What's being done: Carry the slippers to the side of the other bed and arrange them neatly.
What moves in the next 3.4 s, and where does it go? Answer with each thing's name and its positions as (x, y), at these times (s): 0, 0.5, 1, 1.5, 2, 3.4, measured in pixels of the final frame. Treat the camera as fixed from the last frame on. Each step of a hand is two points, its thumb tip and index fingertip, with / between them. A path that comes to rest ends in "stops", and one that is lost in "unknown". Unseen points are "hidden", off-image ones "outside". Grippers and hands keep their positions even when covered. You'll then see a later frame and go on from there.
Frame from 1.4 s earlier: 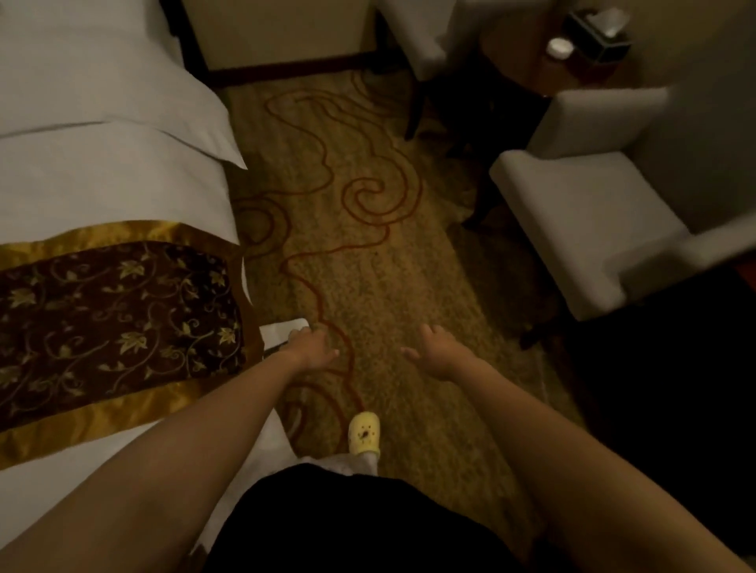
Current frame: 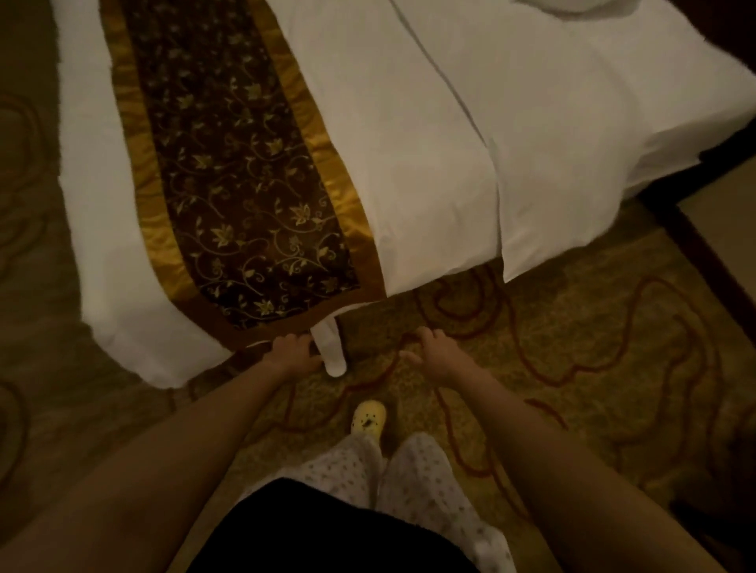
white slipper with dark trim: (328, 345) (328, 345) (328, 345) (329, 342) (358, 331) (356, 334)
white slipper with dark trim: hidden hidden hidden hidden (333, 352) (317, 360)
left hand: (323, 356)/(310, 337) (326, 368)/(311, 360) (325, 359)/(316, 354) (326, 346)/(312, 348) (323, 358)/(322, 357) (313, 369)/(307, 361)
right hand: (400, 350)/(417, 332) (377, 339)/(385, 322) (337, 349)/(344, 343) (331, 343)/(345, 331) (362, 328)/(367, 321) (331, 351)/(333, 346)

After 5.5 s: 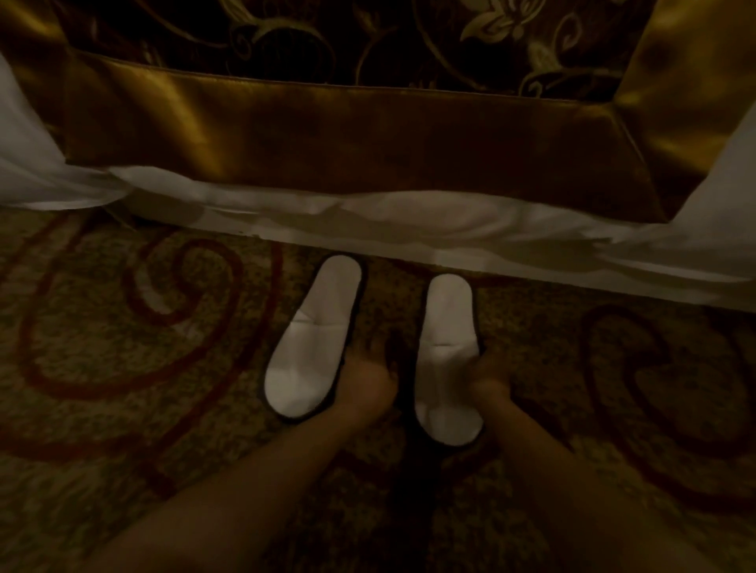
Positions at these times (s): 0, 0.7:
left hand: (389, 357)/(378, 335) (351, 369)/(296, 328)
right hand: (474, 356)/(487, 343) (405, 382)/(460, 341)

